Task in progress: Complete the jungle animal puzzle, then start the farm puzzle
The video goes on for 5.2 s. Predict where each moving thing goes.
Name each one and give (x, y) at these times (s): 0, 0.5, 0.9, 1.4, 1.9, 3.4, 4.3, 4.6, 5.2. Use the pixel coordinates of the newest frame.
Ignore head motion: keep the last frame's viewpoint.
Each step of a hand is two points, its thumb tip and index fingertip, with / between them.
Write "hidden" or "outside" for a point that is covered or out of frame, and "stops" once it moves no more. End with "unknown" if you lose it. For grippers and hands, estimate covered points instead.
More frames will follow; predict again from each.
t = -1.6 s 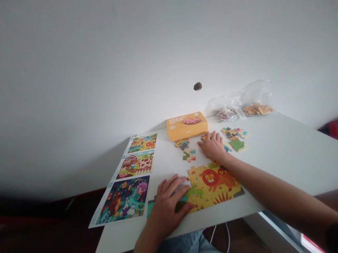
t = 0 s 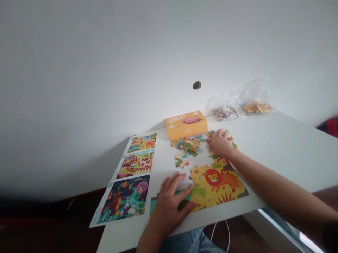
green tree puzzle piece: (234, 145) (231, 147) hidden hidden hidden (207, 142) stops
left hand: (192, 202)/(194, 186) (192, 202)/(194, 186) (192, 202)/(194, 186) (187, 192)/(183, 177) (187, 192)/(183, 177) (188, 194)/(185, 177) stops
right hand: (208, 139)/(212, 133) (202, 146)/(209, 137) (206, 144)/(212, 135) (194, 148)/(192, 143) (200, 144)/(195, 140) (189, 156)/(185, 151) (189, 155)/(188, 149) (188, 158)/(188, 145) (190, 164)/(189, 150)

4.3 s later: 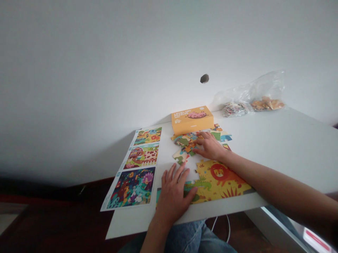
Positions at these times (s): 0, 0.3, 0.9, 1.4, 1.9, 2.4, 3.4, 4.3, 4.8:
green tree puzzle piece: (216, 136) (216, 136) (216, 136) (216, 136) (216, 136) (216, 136) (192, 169) (190, 156) (196, 141)
left hand: (193, 187)/(190, 171) (193, 187)/(189, 171) (193, 187)/(190, 171) (193, 187)/(190, 171) (193, 187)/(189, 171) (193, 186)/(189, 171) (195, 188)/(183, 163) (195, 187)/(182, 162) (193, 188)/(185, 166)
right hand: (193, 150)/(193, 143) (193, 152)/(193, 140) (195, 158)/(194, 145) (194, 154)/(198, 143) (207, 142)/(205, 132) (216, 139)/(213, 131) (195, 161)/(196, 161) (194, 151)/(197, 151) (202, 139)/(200, 133)

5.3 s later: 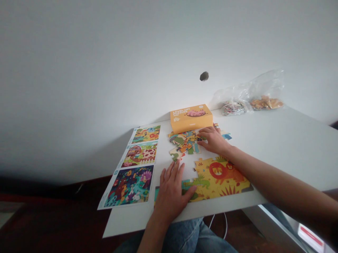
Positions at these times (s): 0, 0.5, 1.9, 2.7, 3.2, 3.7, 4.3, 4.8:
green tree puzzle piece: (196, 142) (197, 145) (205, 135) (209, 134) hidden hidden hidden hidden
cream and green puzzle piece: (178, 141) (178, 141) (178, 141) (178, 141) (178, 141) (183, 140) (186, 144) (186, 144)
striped yellow puzzle piece: hidden hidden hidden hidden hidden hidden (199, 132) (218, 121)
right hand: (198, 143)/(197, 137) (201, 147)/(200, 140) (210, 133)/(207, 130) (207, 138)/(205, 127) (194, 151)/(189, 140) (193, 146)/(189, 135) (199, 137)/(200, 130) (214, 123)/(217, 118)

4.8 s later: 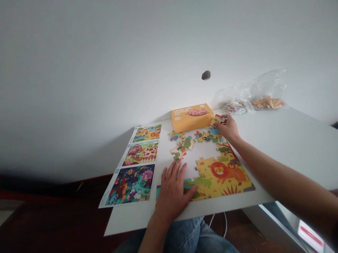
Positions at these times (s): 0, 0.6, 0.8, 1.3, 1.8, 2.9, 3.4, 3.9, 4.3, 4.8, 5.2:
cream and green puzzle piece: (187, 143) (187, 143) (187, 143) (187, 143) (187, 143) (190, 144) (193, 133) (185, 137) stops
striped yellow puzzle piece: (220, 120) (205, 124) (206, 122) hidden hidden hidden hidden hidden hidden hidden hidden
right hand: (216, 122)/(219, 117) (203, 134)/(204, 130) (211, 126)/(209, 126) (201, 140)/(199, 132) (201, 139)/(196, 132) (192, 150)/(193, 143) (194, 138)/(201, 137) (194, 146)/(192, 137) (196, 146)/(193, 141) (203, 143)/(196, 137) (202, 144)/(190, 137)

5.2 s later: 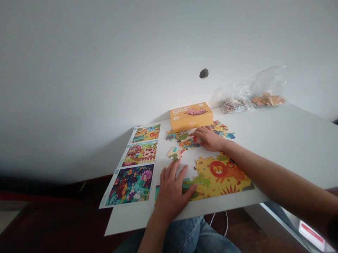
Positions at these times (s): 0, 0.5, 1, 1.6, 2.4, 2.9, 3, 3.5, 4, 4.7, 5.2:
blue and green puzzle piece: hidden hidden hidden (217, 124) (217, 133) (224, 116) (217, 120) (204, 133) (205, 134) (206, 131) (205, 131)
right hand: (201, 143)/(189, 136) (213, 134)/(214, 125) (212, 131)/(206, 124) (213, 126)/(212, 127) (217, 139)/(213, 131) (225, 112)/(227, 114) (219, 117)/(219, 118) (209, 143)/(203, 130) (208, 142)/(205, 130) (211, 132)/(209, 127) (221, 130)/(219, 122)

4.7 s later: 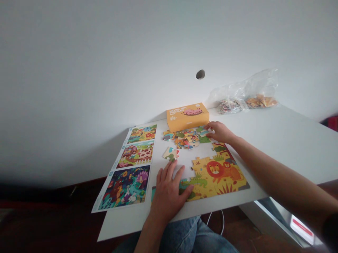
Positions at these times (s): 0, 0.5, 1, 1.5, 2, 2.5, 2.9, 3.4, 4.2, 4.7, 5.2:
blue puzzle piece: (225, 135) (225, 135) (226, 135) (227, 136) (216, 130) (211, 133) (210, 131) (212, 132) (217, 134) stops
right hand: (208, 133)/(205, 128) (217, 130)/(215, 123) (215, 132)/(209, 128) (221, 137)/(229, 134) (217, 123)/(216, 122) (214, 127)/(213, 125) (211, 129)/(213, 126) (201, 136)/(198, 128) (192, 153)/(185, 148) (193, 147)/(191, 146) (201, 145)/(193, 142)

